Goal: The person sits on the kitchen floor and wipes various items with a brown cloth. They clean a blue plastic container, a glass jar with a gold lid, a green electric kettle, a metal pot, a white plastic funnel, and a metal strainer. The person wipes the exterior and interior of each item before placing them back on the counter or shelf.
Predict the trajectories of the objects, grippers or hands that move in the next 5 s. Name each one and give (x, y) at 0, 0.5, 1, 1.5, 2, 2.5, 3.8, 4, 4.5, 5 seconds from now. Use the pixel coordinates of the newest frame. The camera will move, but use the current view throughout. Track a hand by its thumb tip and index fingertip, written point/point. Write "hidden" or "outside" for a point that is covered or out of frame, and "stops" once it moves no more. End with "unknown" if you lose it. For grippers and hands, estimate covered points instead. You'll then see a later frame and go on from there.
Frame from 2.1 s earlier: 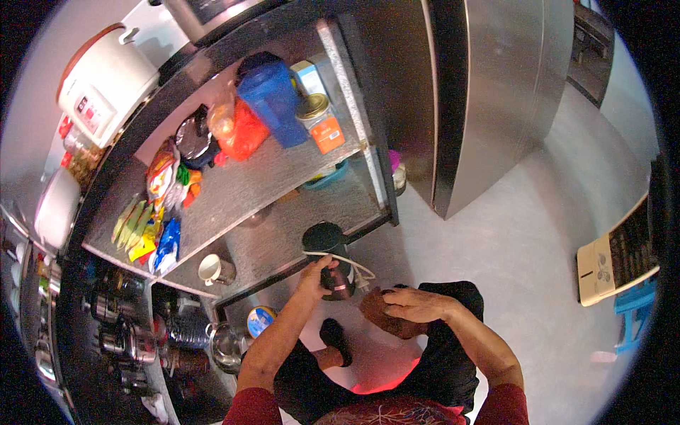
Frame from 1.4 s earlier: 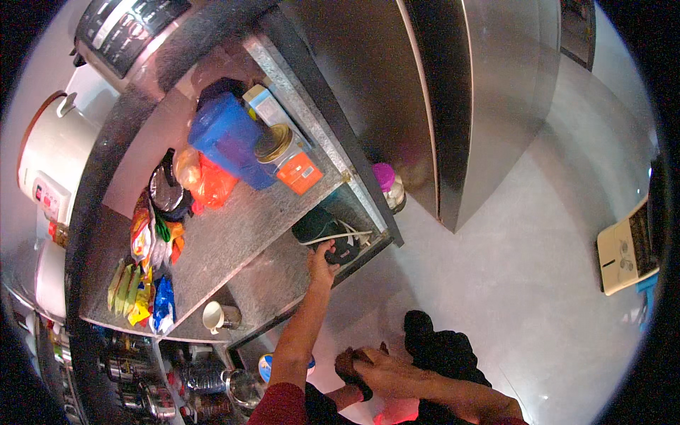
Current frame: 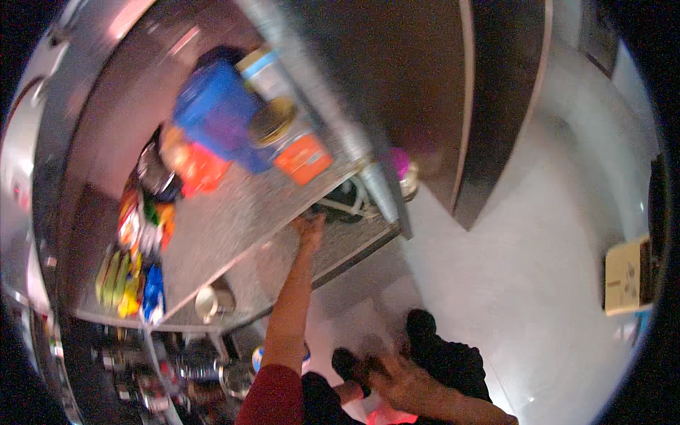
brown cloth: (377, 370) (352, 367) (359, 355) (344, 353) (334, 362) (329, 365) (355, 336) (331, 367) (303, 371) (301, 369)
can with blue and yellow lid: (261, 358) (261, 358) (261, 358) (261, 358) (261, 358) (261, 358) (280, 413) (254, 417) outside outside
left hand: (316, 217)/(306, 211) (257, 314)/(248, 310) (230, 322)/(232, 320) (239, 310)/(234, 307) (255, 322)/(239, 315) (303, 366)/(276, 336) outside/(252, 381) outside/(218, 388) outside outside
right hand: (379, 382)/(372, 372) (368, 382)/(357, 369) (381, 378)/(351, 355) (351, 377)/(343, 361) (345, 375)/(328, 354) (338, 371)/(330, 357) (331, 328)/(322, 320) (312, 356)/(311, 361) (291, 362)/(286, 360) (291, 359)/(283, 354)

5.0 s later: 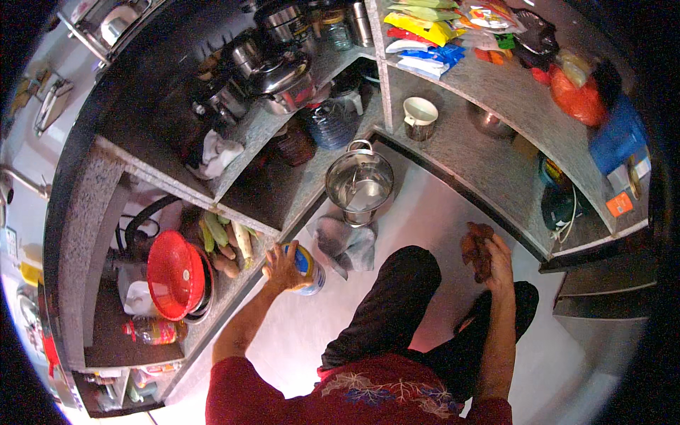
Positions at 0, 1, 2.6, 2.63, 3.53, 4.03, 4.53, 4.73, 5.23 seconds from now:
brown cloth: (476, 252) (478, 248) (511, 290) (512, 291) (519, 291) (521, 292) (509, 290) (495, 282) (479, 266)
two-handled steel pot: (359, 184) (359, 184) (496, 181) (500, 180) (525, 174) (529, 173) stops
left hand: (311, 282)/(297, 242) (320, 269)/(296, 239) (459, 215)/(469, 196) (465, 213)/(474, 194) (504, 194)/(508, 180) (509, 187)/(512, 181) (502, 183)/(497, 186) (455, 170)/(449, 169) (404, 150)/(402, 146)
right hand: (486, 240)/(480, 228) (486, 238)/(480, 230) (517, 291)/(515, 279) (519, 291)/(516, 281) (523, 300)/(518, 293) (524, 298)/(528, 290) (516, 296)/(516, 283) (505, 282)/(502, 273) (488, 262)/(484, 255)

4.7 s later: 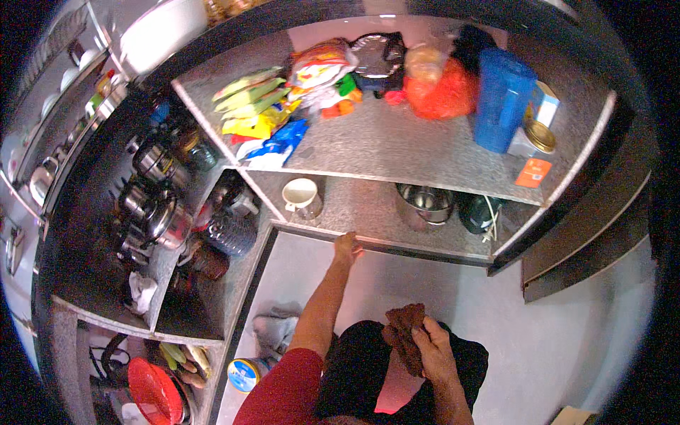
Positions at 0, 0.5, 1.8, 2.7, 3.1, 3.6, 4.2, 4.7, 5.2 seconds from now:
brown cloth: (404, 335) (387, 323) (389, 324) (384, 314) (385, 308) (405, 307) (407, 305) (401, 304) (403, 287)
white plastic funnel: (300, 192) (300, 192) (307, 198) (314, 247) (312, 161) (360, 126) (362, 119) (340, 109) (290, 127)
small steel pail with wire handle: (309, 208) (309, 208) (319, 215) (342, 234) (329, 189) (370, 156) (367, 149) (350, 134) (350, 134)
left hand: (354, 231)/(351, 231) (303, 232)/(301, 229) (315, 207)/(312, 212) (316, 254)/(321, 243) (302, 173)/(308, 162) (341, 139)/(344, 131) (342, 119)/(342, 127) (315, 98)/(317, 108) (284, 141)/(300, 135)
right hand: (413, 331)/(410, 323) (395, 317)/(391, 310) (398, 318)/(397, 312) (388, 312)/(388, 304) (393, 304)/(387, 298) (416, 302)/(411, 295) (415, 301)/(410, 295) (409, 298)/(405, 289) (412, 286)/(413, 273)

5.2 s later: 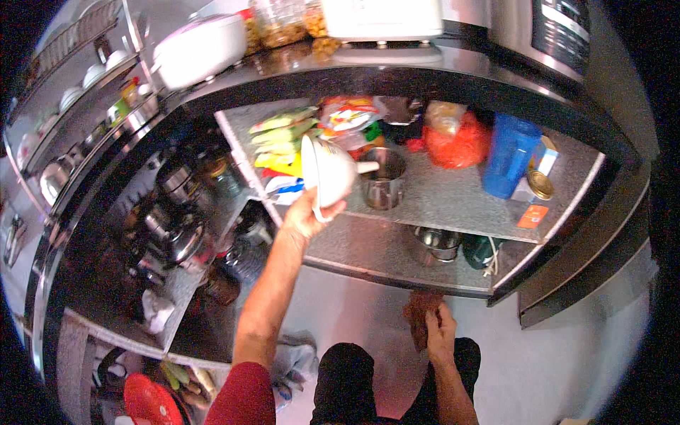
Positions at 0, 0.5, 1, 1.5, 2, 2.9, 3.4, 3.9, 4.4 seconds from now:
brown cloth: (421, 314) (235, 326) (224, 342) (244, 333) (256, 310) (239, 320) (260, 309) (301, 306) (277, 344)
white plastic funnel: (330, 172) (290, 261) (252, 284) (277, 357) (283, 333) (237, 301) (250, 308) (264, 312) (272, 333)
left hand: (321, 183)/(333, 179) (280, 283)/(295, 267) (250, 293)/(259, 277) (281, 327)/(268, 299) (277, 341)/(278, 324) (245, 316)/(239, 304) (240, 314)/(250, 296) (243, 332)/(256, 304) (265, 355)/(275, 331)
right hand: (429, 314)/(429, 303) (261, 321)/(241, 311) (244, 348)/(230, 341) (242, 331)/(227, 323) (247, 305)/(242, 301) (264, 321)/(247, 305) (277, 306)/(264, 288) (290, 279)/(280, 272) (290, 346)/(266, 347)

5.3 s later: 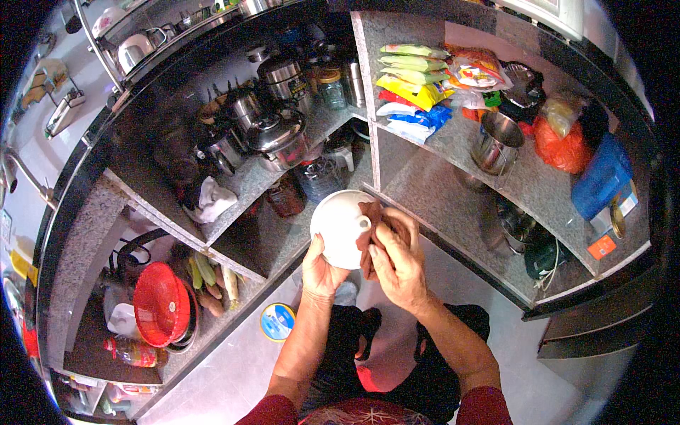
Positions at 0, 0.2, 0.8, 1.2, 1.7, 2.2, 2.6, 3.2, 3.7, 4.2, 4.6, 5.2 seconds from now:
brown cloth: (370, 238) (369, 239) (411, 231) (421, 216) (438, 216) (407, 217) (430, 216) (423, 246) (391, 257) (379, 279) (366, 292) (376, 270)
white plastic funnel: (343, 227) (348, 226) (373, 222) (365, 228) (373, 229) (377, 254) (402, 226) (380, 246) (388, 263) (369, 275) (377, 287) (369, 284)
left hand: (317, 234)/(339, 212) (324, 230)/(345, 211) (396, 248)/(388, 235) (371, 240)/(366, 227) (377, 246)/(370, 231) (352, 257)/(365, 239) (363, 232)/(353, 223) (393, 277)/(364, 217) (393, 279)/(374, 234) (358, 259)/(362, 248) (349, 265)/(355, 254) (374, 263)/(379, 250)
right hand: (373, 247)/(373, 219) (372, 243)/(382, 213) (419, 199)/(412, 196) (440, 187)/(427, 183) (462, 178)/(448, 184) (398, 227)/(388, 217) (425, 196)/(428, 198) (427, 217)/(413, 218) (400, 251)/(395, 241) (389, 264)/(390, 258) (374, 297)/(379, 294) (383, 267)/(389, 248)

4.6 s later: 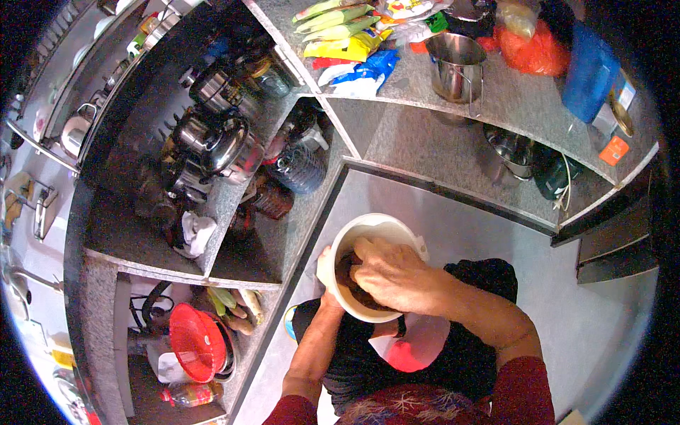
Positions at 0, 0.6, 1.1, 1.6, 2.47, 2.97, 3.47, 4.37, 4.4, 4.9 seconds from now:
brown cloth: (355, 280) (345, 261) (350, 285) (349, 275) (358, 242) (391, 240) (376, 233) (364, 250) (362, 251) (353, 244)
white plastic funnel: (376, 266) (363, 268) (365, 266) (375, 265) (380, 266) (396, 265) (376, 258) (355, 242) stops
left hand: (339, 252)/(343, 238) (360, 244)/(363, 228) (361, 253)/(363, 238) (351, 258)/(354, 244) (379, 252)/(377, 235) (381, 298)/(367, 226) (377, 277)/(355, 217) (368, 270)/(328, 216) (368, 270)/(328, 217) (348, 283)/(330, 216)
right hand: (365, 284)/(371, 278) (352, 256)/(352, 233) (371, 290)/(367, 282) (357, 297)/(356, 280) (368, 230)/(368, 205) (394, 230)/(394, 216) (385, 213)/(375, 188) (375, 258)/(364, 241) (376, 263)/(363, 246) (361, 248)/(356, 228)

